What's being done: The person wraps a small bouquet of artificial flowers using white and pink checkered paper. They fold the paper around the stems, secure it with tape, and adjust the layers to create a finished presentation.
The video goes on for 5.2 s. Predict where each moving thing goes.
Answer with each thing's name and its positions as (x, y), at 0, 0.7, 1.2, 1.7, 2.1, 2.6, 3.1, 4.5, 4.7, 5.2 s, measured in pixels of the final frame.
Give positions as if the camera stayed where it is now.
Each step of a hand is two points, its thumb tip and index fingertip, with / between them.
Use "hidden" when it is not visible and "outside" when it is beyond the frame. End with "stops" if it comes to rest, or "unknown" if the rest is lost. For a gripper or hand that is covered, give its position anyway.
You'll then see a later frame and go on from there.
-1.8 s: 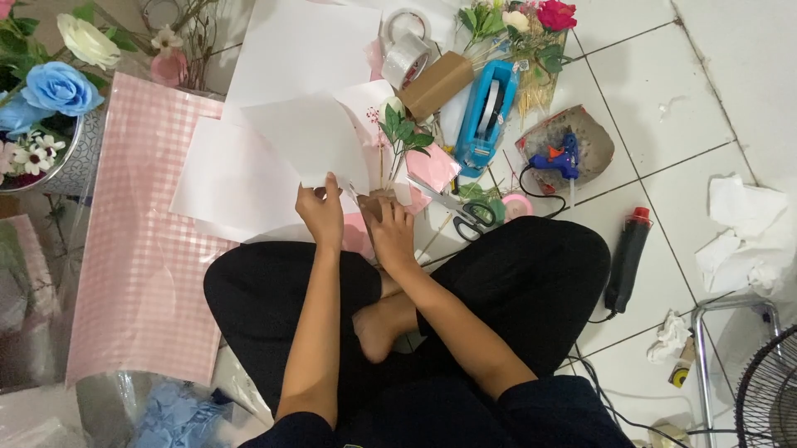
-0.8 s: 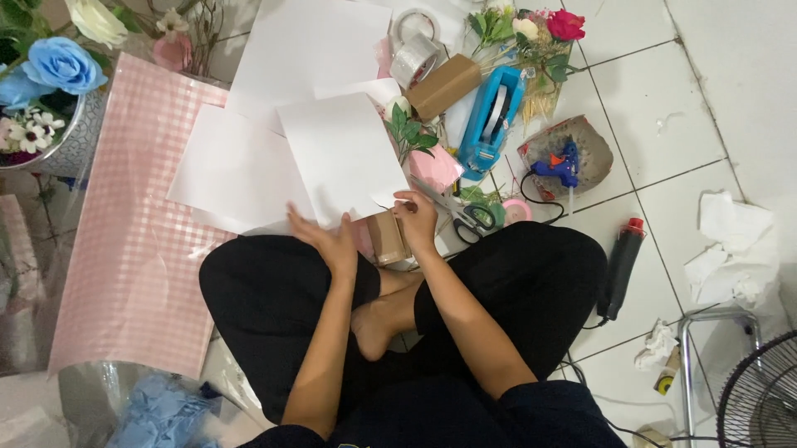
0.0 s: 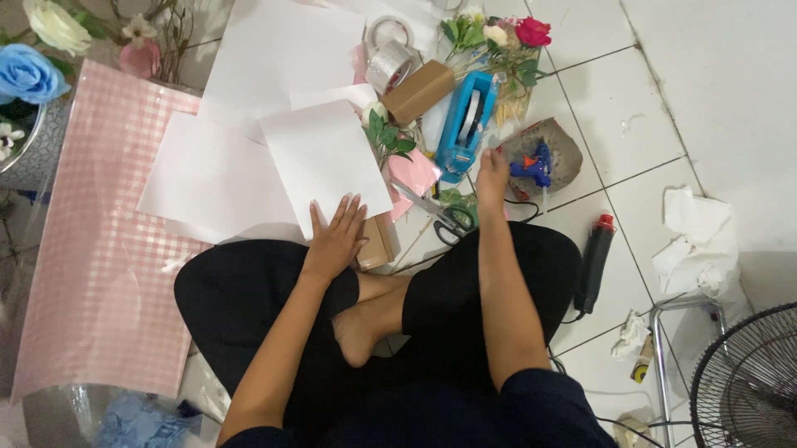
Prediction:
small wrapping sheet, white with pink checkered side: (326, 168) (326, 161) (325, 159) (325, 160) (325, 160) (325, 162) (325, 160) (324, 151) stops
left hand: (367, 239)/(366, 206) (334, 222)/(346, 191) (336, 222)/(346, 193) (336, 223)/(346, 194) (342, 226)/(356, 197) (349, 223)/(361, 196) (332, 221)/(332, 202) (359, 209)/(347, 177) stops
right hand: (488, 151)/(492, 149) (459, 167)/(462, 160) (455, 169)/(456, 163) (450, 172)/(445, 182) (445, 184)/(445, 183) (455, 171)/(458, 172) (454, 176)/(452, 175) (371, 205)/(359, 197) (370, 205)/(359, 199) (367, 206)/(359, 189)

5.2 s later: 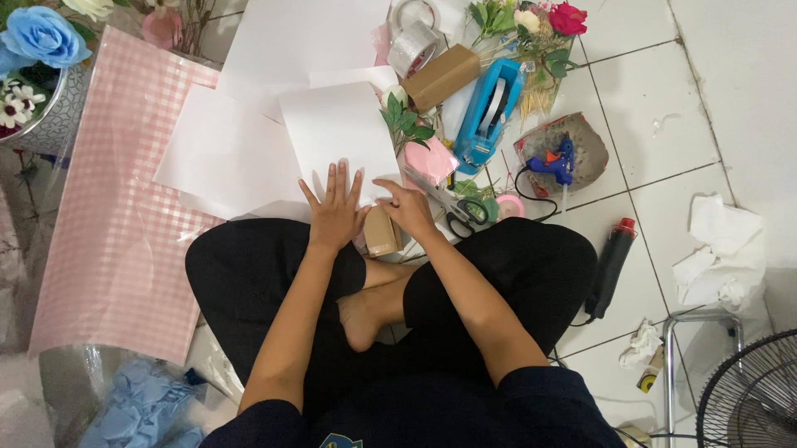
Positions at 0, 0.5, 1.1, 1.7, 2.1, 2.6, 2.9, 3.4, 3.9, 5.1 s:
left hand: (371, 205)/(362, 172) (372, 206)/(360, 172) (382, 228)/(374, 190) (385, 227)/(384, 187) (386, 202)/(388, 183) (370, 192)/(377, 184) (377, 196)/(380, 189) (380, 198)/(380, 196) (384, 199)/(384, 198) (398, 220)/(382, 220)
right hand: (380, 202)/(374, 184) (383, 203)/(366, 195) (388, 203)/(393, 202) (390, 202)/(391, 202) (389, 197)/(387, 197) (395, 207)/(389, 196) (396, 203)/(398, 187) (387, 202)/(395, 200) (392, 201)/(395, 195) (435, 211)/(445, 191)

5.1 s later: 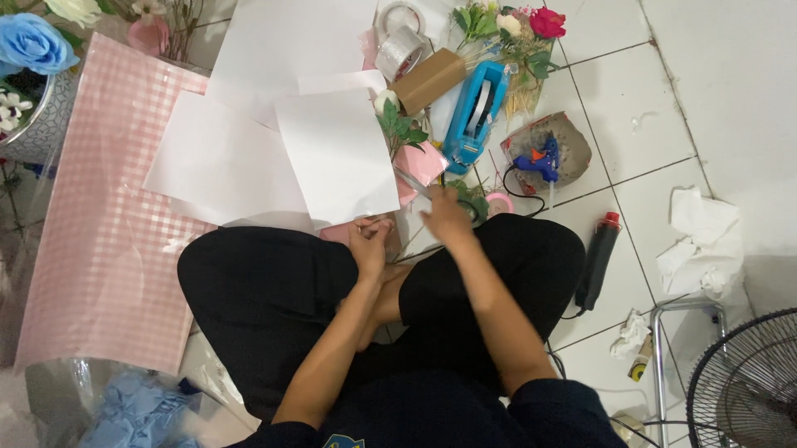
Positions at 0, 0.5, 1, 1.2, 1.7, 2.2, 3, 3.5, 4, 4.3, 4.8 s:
black-handled scissors: (431, 197) (431, 197) (422, 207) (447, 197) (448, 209) (431, 208) stops
right hand: (421, 212)/(430, 192) (455, 212)/(459, 192) (431, 224)/(441, 220) (470, 212)/(470, 201) (462, 220)/(480, 228) (445, 221)/(470, 224) (442, 223)/(467, 224) (439, 223)/(464, 223) (441, 223)/(465, 220) (442, 223)/(464, 216) (440, 219)/(465, 211)

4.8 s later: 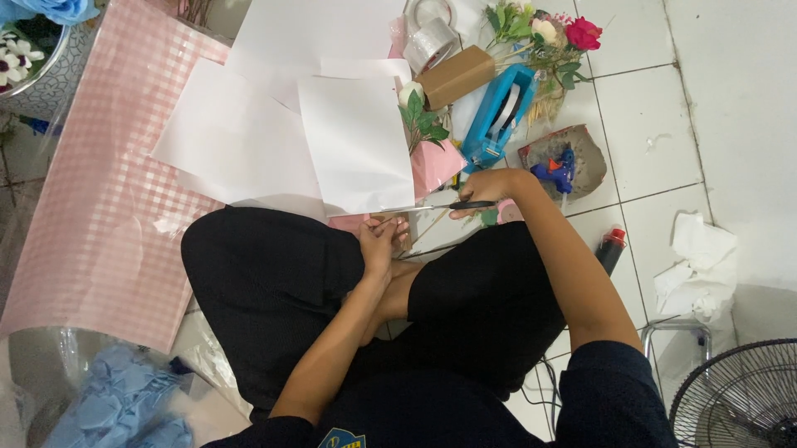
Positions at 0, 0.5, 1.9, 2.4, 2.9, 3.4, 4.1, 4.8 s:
small wrapping sheet, white with pink checkered side: (357, 146) (357, 147) (360, 135) (346, 126) (328, 140) (323, 121) (353, 112) (409, 94)
black-handled scissors: (441, 207) (443, 207) (484, 166) (495, 205) stops
small bouquet with brown block base: (390, 213) (390, 213) (390, 213) (390, 213) (390, 213) (390, 213) (393, 205) (390, 179)
left hand: (395, 221)/(378, 220) (395, 221)/(378, 221) (365, 212)/(386, 167) (357, 195)/(372, 172) (350, 181)/(354, 158) (342, 185)/(330, 162) (378, 199)/(368, 179) (378, 200)/(382, 175)
right hand: (449, 218)/(473, 213) (452, 220)/(476, 212) (462, 198)/(474, 192) (393, 192)/(382, 171) (387, 188)/(372, 163) (402, 173)/(392, 159) (393, 183)/(384, 168) (437, 154)/(438, 151)

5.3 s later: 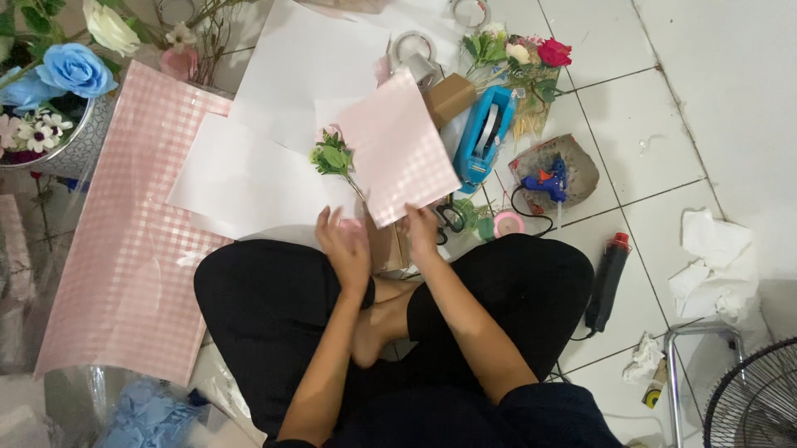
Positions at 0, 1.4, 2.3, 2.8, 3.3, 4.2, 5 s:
left hand: (355, 228)/(342, 206) (369, 232)/(357, 219) (371, 223)/(371, 207) (394, 245)/(409, 228) (386, 232)/(388, 201) (389, 238)/(403, 211) (389, 240)/(389, 200)
right hand: (405, 204)/(404, 207) (375, 250)/(380, 246) (406, 227)/(408, 218) (412, 223)/(422, 215) (397, 216)/(412, 205) (396, 232)/(406, 232) (400, 246)/(396, 246)

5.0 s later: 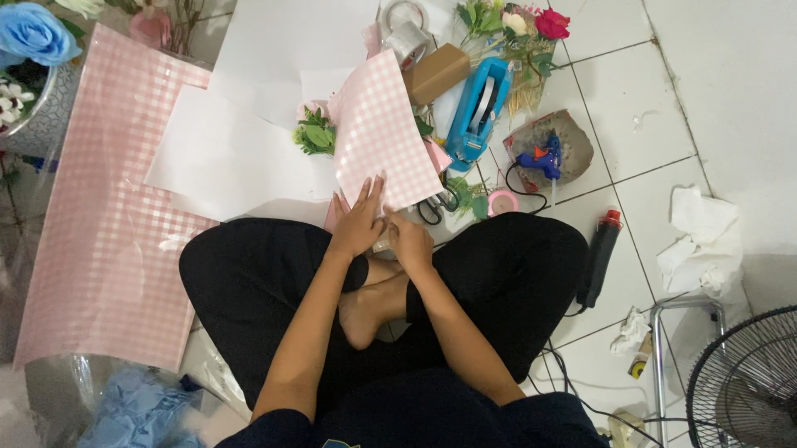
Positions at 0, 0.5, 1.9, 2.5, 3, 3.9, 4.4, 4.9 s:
small wrapping sheet, white with pink checkered side: (384, 137) (379, 140) (376, 141) (376, 150) (401, 147) (455, 156) stops
small bouquet with brown block base: (316, 133) (316, 133) (316, 133) (377, 217) (360, 184) (369, 177) stops
left hand: (382, 220)/(381, 178) (364, 211)/(369, 201) (376, 212)/(375, 191) (329, 199)/(309, 187) (391, 208)/(355, 178) (382, 210)/(384, 183) (405, 219)/(390, 185) (402, 215)/(394, 180)
right hand: (392, 226)/(388, 226) (393, 216)/(388, 200) (383, 214)/(378, 207) (397, 201)/(394, 208) (405, 196)/(406, 194) (488, 181)/(491, 184) (504, 193)/(503, 182) (496, 194)/(492, 185)

